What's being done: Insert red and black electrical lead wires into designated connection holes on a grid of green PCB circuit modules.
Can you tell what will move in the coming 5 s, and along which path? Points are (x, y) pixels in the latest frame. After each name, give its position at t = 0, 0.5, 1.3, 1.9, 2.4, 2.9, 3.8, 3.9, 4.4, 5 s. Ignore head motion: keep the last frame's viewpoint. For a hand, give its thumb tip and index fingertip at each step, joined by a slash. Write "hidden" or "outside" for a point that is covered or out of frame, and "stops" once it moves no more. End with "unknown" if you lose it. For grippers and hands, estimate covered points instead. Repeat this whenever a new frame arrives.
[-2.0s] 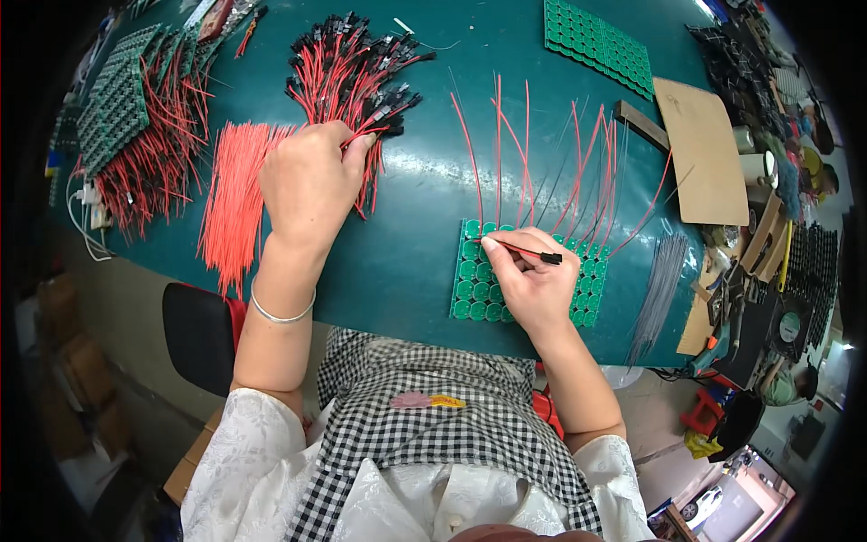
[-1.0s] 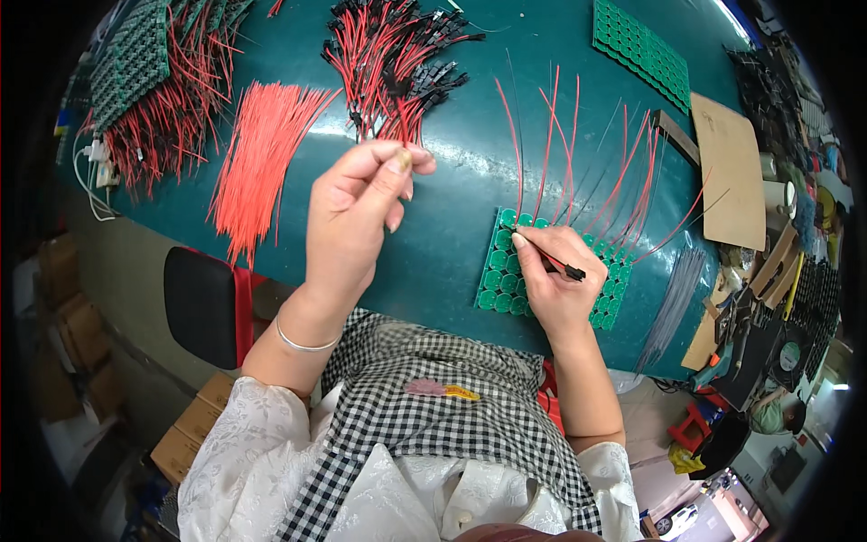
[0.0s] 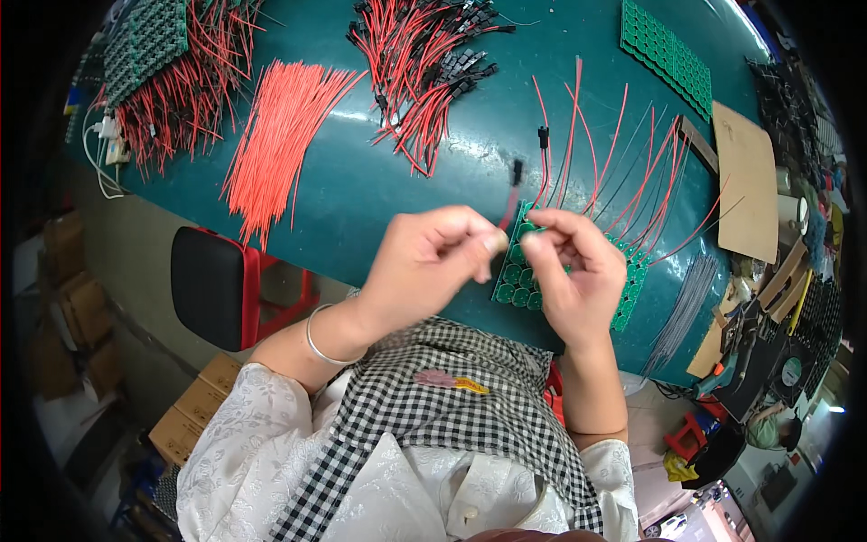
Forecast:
red-black lead with black plug: (511, 203) (594, 233) (579, 231) (567, 234) (569, 201) (567, 172) (576, 183) stops
red-black lead with black plug: hidden hidden hidden hidden (418, 111) (498, 164) (593, 238) (592, 236) stops
red-black lead with black plug: hidden hidden hidden hidden hidden hidden hidden hidden (427, 133) (443, 177)
left hand: (496, 241)/(499, 252) (459, 159)/(450, 141) (426, 124)/(410, 127) (426, 150)/(406, 143) (417, 125)/(404, 135) (484, 212)/(486, 203) (422, 160)/(407, 153) (423, 158)/(407, 156) (408, 153)/(398, 155) (443, 197)/(441, 197)
right hand: (524, 235)/(536, 240) (572, 231)/(572, 234) (566, 226)/(574, 227) (564, 222)/(569, 222) (550, 220)/(563, 223) (541, 209)/(560, 220) (575, 233)/(582, 244) stops

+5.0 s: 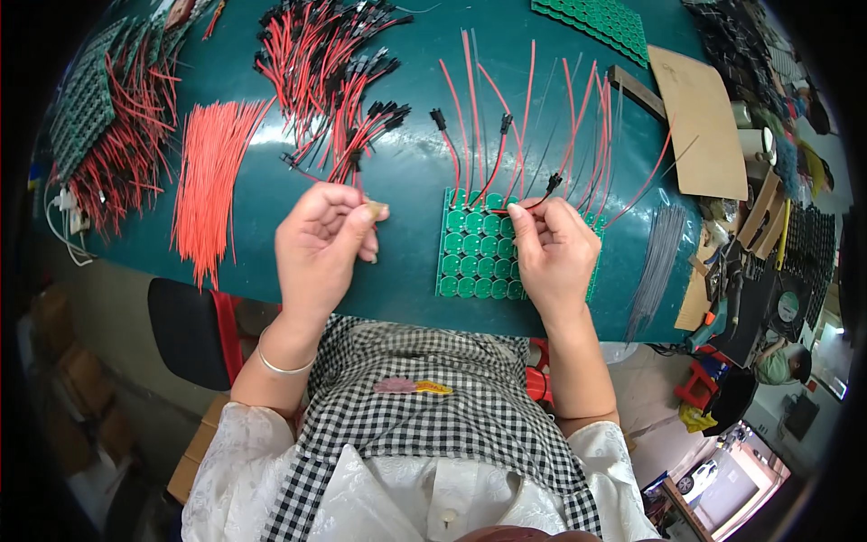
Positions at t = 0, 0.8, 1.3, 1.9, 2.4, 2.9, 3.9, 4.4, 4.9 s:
red-black lead with black plug: (532, 203) (504, 163) stops
red-black lead with black plug: (358, 183) (410, 195) (562, 223) (555, 217) (551, 219) (552, 220) (544, 210) (543, 214) (537, 223)
red-black lead with black plug: hidden hidden hidden hidden (326, 153) (362, 143) (378, 144) (380, 150) (394, 157)
left hand: (362, 203)/(360, 204) (408, 231)/(405, 222) (394, 215)/(387, 203) (323, 194)/(312, 194) (320, 197)/(313, 201) (350, 204)/(344, 204) (366, 217)/(358, 215) (367, 220)/(359, 217) (377, 226)/(370, 222)
right hand: (513, 206)/(524, 214) (488, 198)/(508, 203) (541, 223)/(542, 221) (523, 210)/(527, 210) (523, 207)/(529, 209) (524, 209)/(530, 213) (526, 205)/(532, 210) (525, 207)/(533, 211) (520, 210)/(530, 211)

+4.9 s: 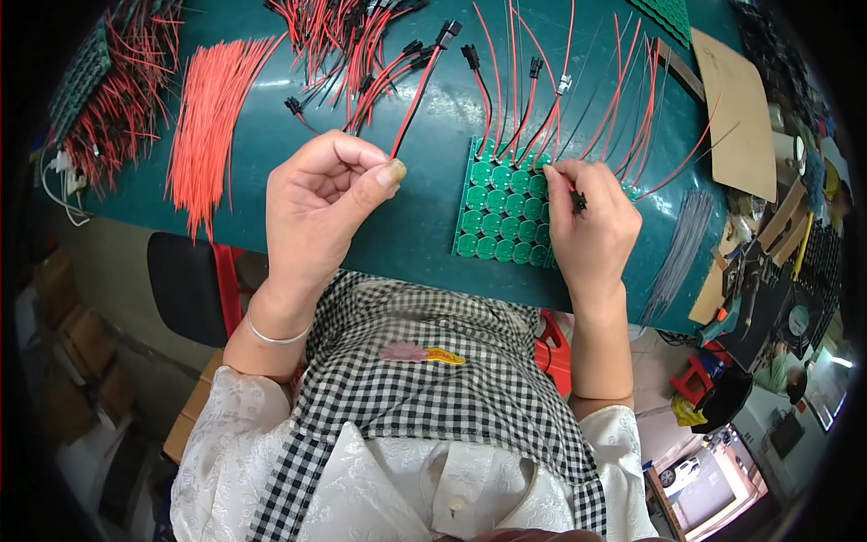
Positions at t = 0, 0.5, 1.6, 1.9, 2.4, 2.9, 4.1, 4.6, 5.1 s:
red-black lead with black plug: (569, 186) (569, 135) (563, 123) stops
red-black lead with black plug: (417, 95) (458, 116) (610, 185) (606, 187) (597, 178) (570, 130) stops
red-black lead with black plug: hidden hidden (395, 77) (408, 86) (415, 85) (436, 107) (634, 199) stops
red-black lead with black plug: hidden hidden hidden hidden hidden hidden (493, 152) (431, 153) (443, 159)
left hand: (392, 172)/(384, 167) (424, 193)/(417, 186) (374, 99)/(359, 81) (378, 96)/(362, 90) (389, 100)/(379, 96) (411, 136)/(409, 140) (443, 184)/(467, 200) (450, 211)/(467, 222) (456, 209)/(470, 217)
right hand: (550, 171)/(562, 173) (538, 153)/(560, 166) (567, 176)/(570, 178) (567, 178)/(571, 181) (565, 175)/(572, 178) (558, 165)/(575, 174) (593, 187)/(596, 185) (592, 178)/(594, 180) (592, 178)/(595, 179)

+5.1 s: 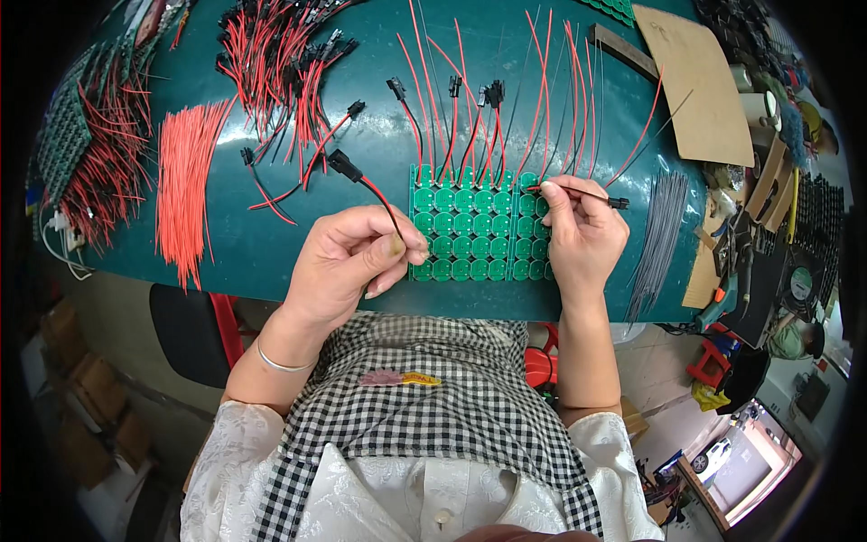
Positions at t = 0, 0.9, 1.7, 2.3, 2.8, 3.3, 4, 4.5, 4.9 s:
red-black lead with black plug: (583, 192) (577, 201) (575, 204) (542, 140) stops
red-black lead with black plug: (378, 194) (403, 196) (421, 206) (444, 203) (525, 314) (594, 190) (594, 192) (582, 192) (585, 193)
red-black lead with black plug: (325, 138) (325, 138) (325, 138) (325, 138) (325, 138) (337, 137) (298, 117) (351, 147) (372, 160)
left hand: (396, 239)/(413, 244) (408, 237)/(423, 239) (418, 240)/(435, 241) (429, 242)/(443, 243) (479, 315)/(485, 318) (326, 155)/(314, 147) (299, 148)/(300, 146) (344, 182)/(346, 181) (364, 196)/(366, 195)
right hand: (545, 183)/(549, 183) (538, 187)/(545, 188) (539, 183)/(549, 188) (523, 170)/(544, 188) (497, 320)/(494, 307) (565, 190)/(569, 192) (566, 193)/(568, 194) (562, 189)/(568, 191) (563, 189)/(564, 185)

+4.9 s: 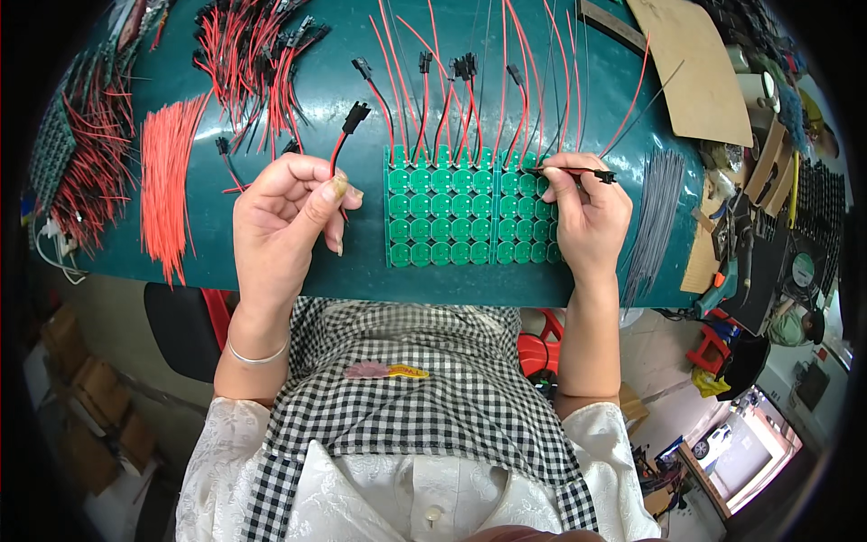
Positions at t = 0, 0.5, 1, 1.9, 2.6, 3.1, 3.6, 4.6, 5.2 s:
red-black lead with black plug: (572, 169) (573, 165) (539, 121) stops
red-black lead with black plug: (340, 142) (374, 160) (408, 179) (602, 179) (594, 168) (595, 166) (590, 166) (564, 124) (564, 124)
red-black lead with black plug: hidden hidden hidden hidden (272, 169) (246, 164) (330, 206) (550, 292) (612, 179)
red-black lead with black plug: hidden hidden hidden hidden (264, 165) (241, 157) (313, 194) (477, 227) (452, 220)
right hand: (549, 167)/(550, 163) (549, 163)/(553, 163) (524, 154)/(543, 164) (570, 181)/(570, 178) (565, 170)/(568, 172) (563, 168)/(568, 173) (563, 170)/(571, 174) (503, 263)/(502, 255) (573, 180)/(575, 176)

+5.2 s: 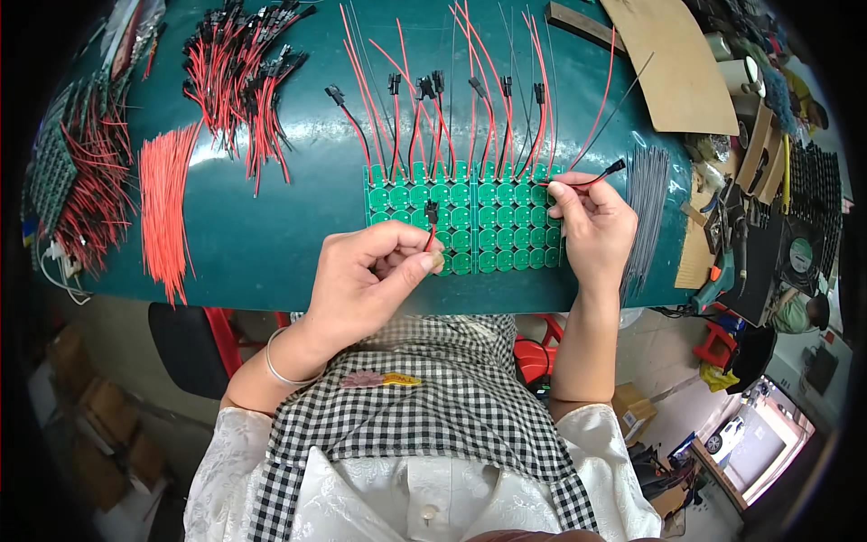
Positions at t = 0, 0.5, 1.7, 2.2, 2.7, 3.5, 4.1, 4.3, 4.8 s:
red-black lead with black plug: (589, 182) (584, 186) (557, 136) (557, 136) (557, 136) (557, 136) (557, 136) hidden hidden
red-black lead with black plug: (432, 233) (433, 232) (494, 237) (614, 196) (598, 178) (591, 170) (578, 155) (577, 136) (583, 131)
left hand: (426, 257)/(429, 252) (425, 254)/(427, 250) (462, 267)/(465, 258) (360, 180)/(356, 168) (270, 98)/(256, 104) (257, 99)/(252, 98) (256, 143)/(251, 129) (193, 169)/(188, 159) (185, 222)/(157, 229)
right hand: (553, 185)/(555, 181) (555, 184)/(558, 180) (488, 246)/(499, 228) (572, 197)/(570, 201) (573, 177)/(573, 180) (567, 173)/(571, 178) (553, 170)/(566, 178) (552, 166)/(571, 175) (641, 214)/(667, 203)

